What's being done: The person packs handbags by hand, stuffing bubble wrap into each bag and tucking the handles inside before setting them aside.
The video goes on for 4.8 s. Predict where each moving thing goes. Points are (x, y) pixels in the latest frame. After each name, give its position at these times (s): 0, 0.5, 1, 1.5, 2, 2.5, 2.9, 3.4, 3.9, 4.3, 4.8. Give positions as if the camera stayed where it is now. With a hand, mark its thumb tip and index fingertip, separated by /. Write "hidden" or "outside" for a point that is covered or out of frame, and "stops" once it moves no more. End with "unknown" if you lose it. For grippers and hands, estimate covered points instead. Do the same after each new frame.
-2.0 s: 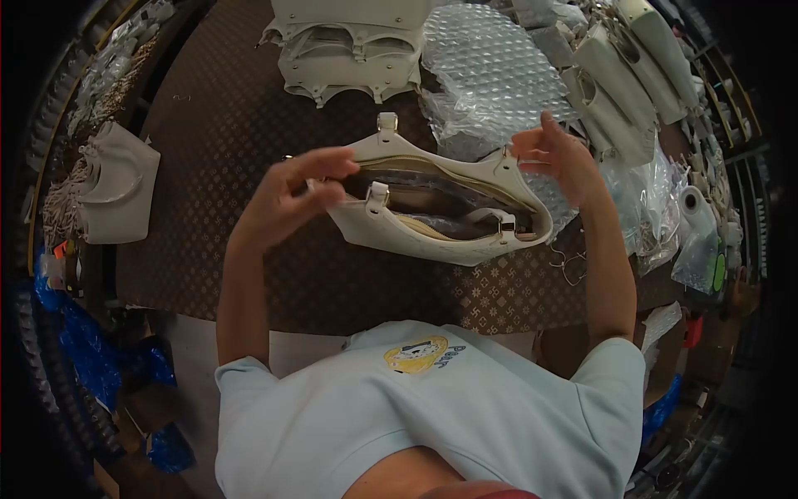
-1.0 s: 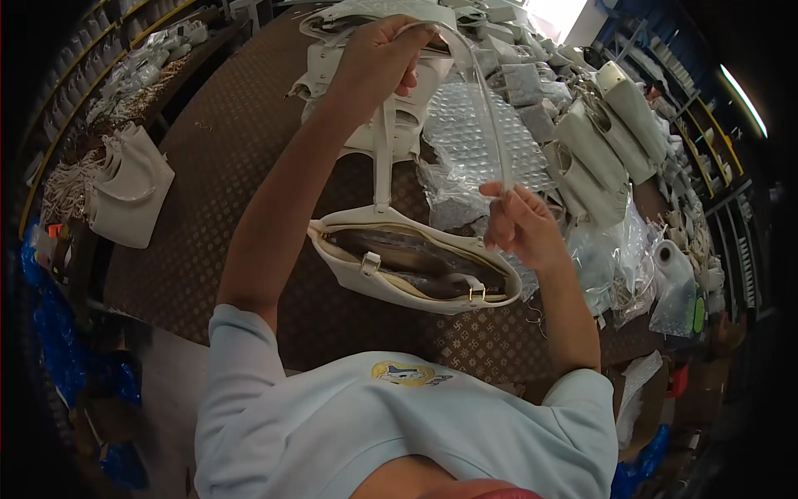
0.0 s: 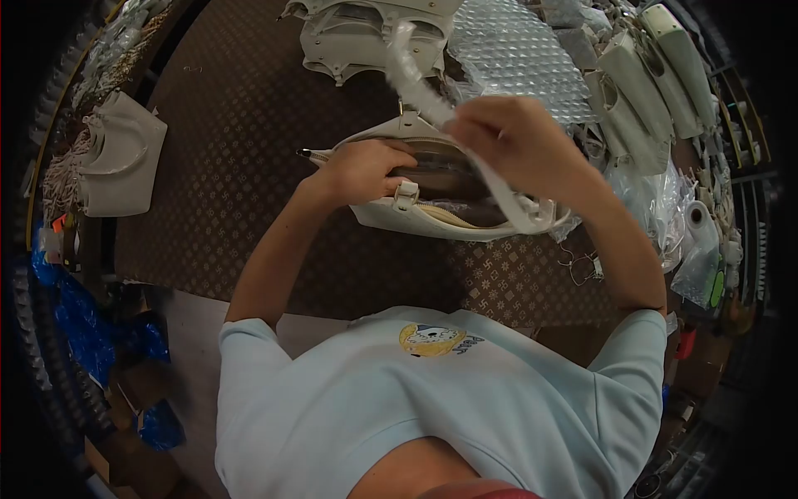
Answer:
cream handbag: (443, 187) (454, 188) (453, 187) (454, 188) (455, 203) (461, 191) (460, 169) (458, 174) (461, 164) (464, 161) (464, 172)
left hand: (403, 181)/(408, 162) (443, 193)/(426, 184) (438, 191)/(429, 177) (437, 191)/(430, 180) (436, 196)/(433, 186) (441, 188)/(439, 181) (440, 190)/(436, 192) (449, 205)/(426, 190) (450, 207)/(430, 196) (456, 198)/(436, 187) (454, 197)/(421, 182)
right hand: (463, 134)/(461, 145) outside unknown

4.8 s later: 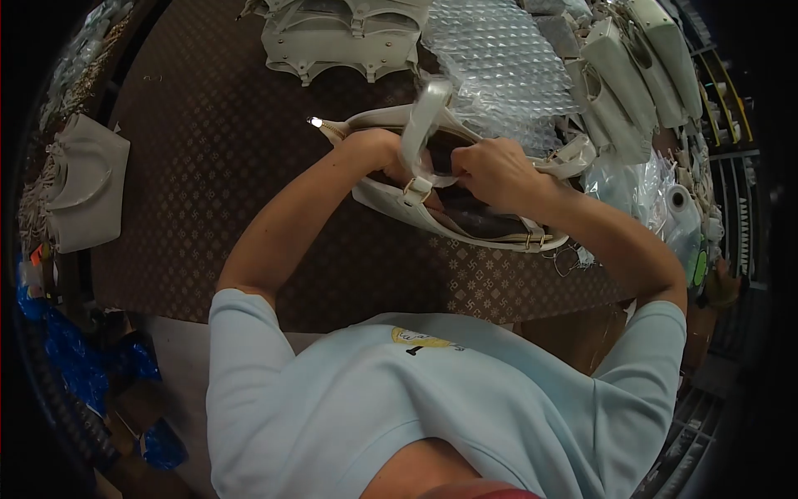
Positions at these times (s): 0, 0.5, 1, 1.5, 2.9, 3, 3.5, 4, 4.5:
cream handbag: (449, 183) (441, 181) (445, 189) (452, 187) (430, 190) (436, 190) (446, 200) (421, 183) (369, 162)
left hand: (440, 210)/(402, 193) (428, 183)/(391, 200) (406, 101)/(412, 131) (430, 153)/(418, 107) (375, 160)/(374, 157) (376, 168)/(373, 165) (380, 220)/(384, 190) (322, 223)/(325, 201) (267, 258)/(262, 226)
right hand: (460, 180)/(460, 171) (402, 194)/(397, 193) (412, 198)/(406, 191) (540, 192)/(545, 161) (512, 205)/(508, 196) (517, 203)/(513, 194) (548, 226)/(542, 208) (520, 238)/(529, 224) (622, 252)/(617, 221)

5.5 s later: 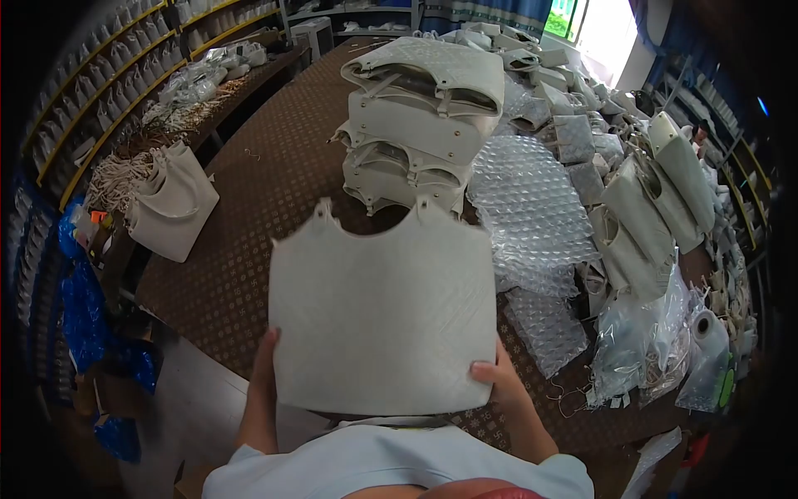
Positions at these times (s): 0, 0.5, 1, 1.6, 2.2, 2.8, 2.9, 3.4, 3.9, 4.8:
cream handbag: (383, 312) (463, 35) (443, 57) (442, 51) (442, 51) (442, 51) (442, 51) (442, 51) (442, 51) hidden
cream handbag: (172, 206) (172, 206) (172, 206) (172, 206) (173, 206) (243, 254) (292, 303) (424, 388) (412, 367) (389, 354)
clear bubble wrap sheet: (530, 210) (530, 210) (530, 210) (530, 210) (530, 210) (530, 210) (530, 210) (530, 210) (525, 219) (480, 301)
left hand: (272, 327)/(289, 317) (270, 191)/(275, 189) (270, 278)/(271, 276) (176, 241)/(165, 233) (151, 223)/(139, 210) (205, 279)/(210, 270) (248, 310)/(253, 304) (350, 380)/(362, 380) (313, 358)/(322, 341) (454, 174)/(461, 220)
right hand: (475, 366)/(473, 322) (538, 34)/(523, 30) (519, 51)/(494, 60) (522, 33)/(535, 67) (639, 232)/(646, 229) (399, 281)/(424, 231) (373, 305)/(384, 241) (478, 392)/(482, 361) (535, 244)/(526, 216) (509, 416)/(513, 407)

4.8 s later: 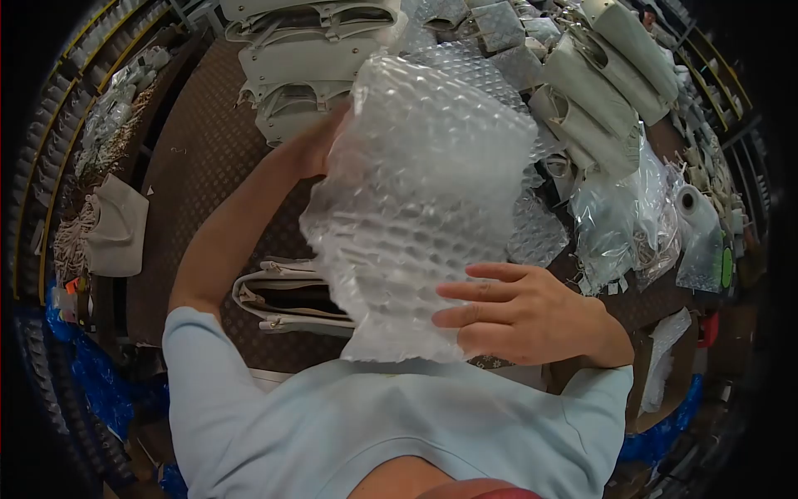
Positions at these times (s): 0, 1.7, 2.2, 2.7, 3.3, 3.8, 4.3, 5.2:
cream handbag: (312, 302) (294, 309) (310, 302) (295, 294) (326, 320) (331, 319) (342, 307) (296, 306)
clear bubble wrap sheet: (418, 212) (423, 354) (431, 317) (389, 343) (344, 321) (354, 320) (341, 311) (344, 295)
clear bubble wrap sheet: (474, 72) (474, 72) (474, 72) (474, 72) (474, 72) (474, 72) (474, 72) (448, 122)
left hand: (346, 87)/(379, 132) (320, 311)/(327, 291) (324, 310)/(318, 314) (315, 330)/(316, 328) (267, 354)/(271, 341) (299, 325)/(298, 312) (296, 312)/(295, 302) (277, 234)/(287, 221)
right hand: (473, 340)/(473, 329) (415, 295)/(399, 281) (425, 265)/(411, 250) (387, 291)/(375, 279) (331, 314)/(338, 298) (313, 285)/(323, 275) (410, 315)/(390, 302) (476, 164)/(471, 152)

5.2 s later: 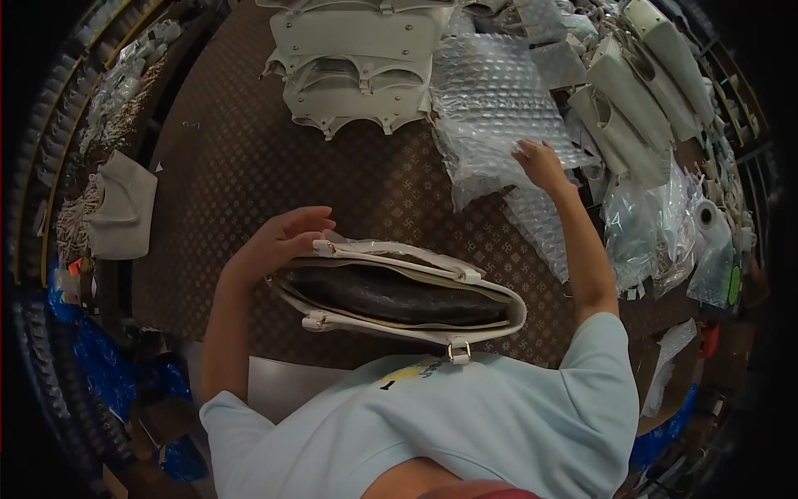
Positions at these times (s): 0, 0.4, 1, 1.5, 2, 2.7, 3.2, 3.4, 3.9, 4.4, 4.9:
cream handbag: (399, 297) (399, 297) (399, 297) (399, 297) (383, 313) (363, 333) (357, 336) (357, 336) (366, 309) stops
clear bubble wrap sheet: (499, 115) (467, 260) (419, 209) (425, 271) (463, 232) (433, 250) (395, 268) (404, 273) (419, 296) (417, 303) (406, 313)
left hand: (321, 227)/(328, 211) (410, 123)/(388, 146) (400, 167)/(435, 118) (305, 274)/(302, 273) (356, 353)/(352, 350) (337, 351)/(323, 354) (332, 311)/(320, 279) (336, 281)/(320, 242) (343, 295)/(345, 277) (341, 294)/(343, 292) (343, 293)/(344, 292)
right hand: (521, 161)/(517, 148) (524, 335)/(485, 338) (536, 159)/(536, 97) (436, 345)/(422, 312) (434, 283)/(422, 259) (397, 315)/(395, 296) (345, 323)/(341, 321) (356, 319)/(351, 315) (367, 341)/(363, 338) (404, 319)/(401, 304) (373, 341)/(374, 322)

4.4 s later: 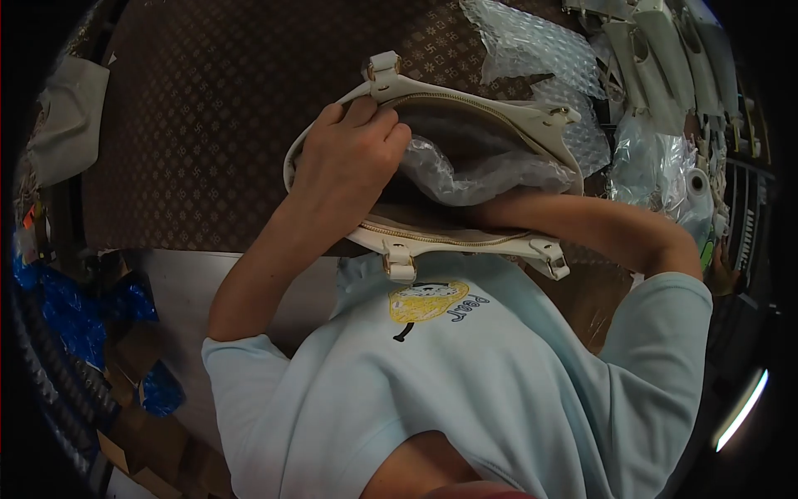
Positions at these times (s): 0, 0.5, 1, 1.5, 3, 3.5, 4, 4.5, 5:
cream handbag: (436, 172) (434, 173) (433, 185) (444, 196) (456, 209) (466, 184) (463, 172) (466, 226) (463, 199)
clear bubble wrap sheet: (474, 172) (476, 180) (450, 184) (456, 179) (471, 233) (511, 247) (511, 247) (511, 247) hidden
left hand: (383, 149)/(388, 146) (386, 148)/(390, 146) (363, 164)/(374, 142) (375, 182)/(382, 175) (451, 245)/(429, 220) (473, 174)/(433, 161) (478, 175)/(421, 176) (474, 217)/(433, 196) (446, 254)/(417, 218)
right hand: (437, 194)/(427, 176) (415, 217)/(405, 194) (378, 207)/(378, 220) (343, 205)/(336, 218) (468, 251)/(457, 217) (530, 336)/(502, 326) (513, 297)/(497, 287) (747, 115)/(719, 73) (449, 219)/(452, 220)

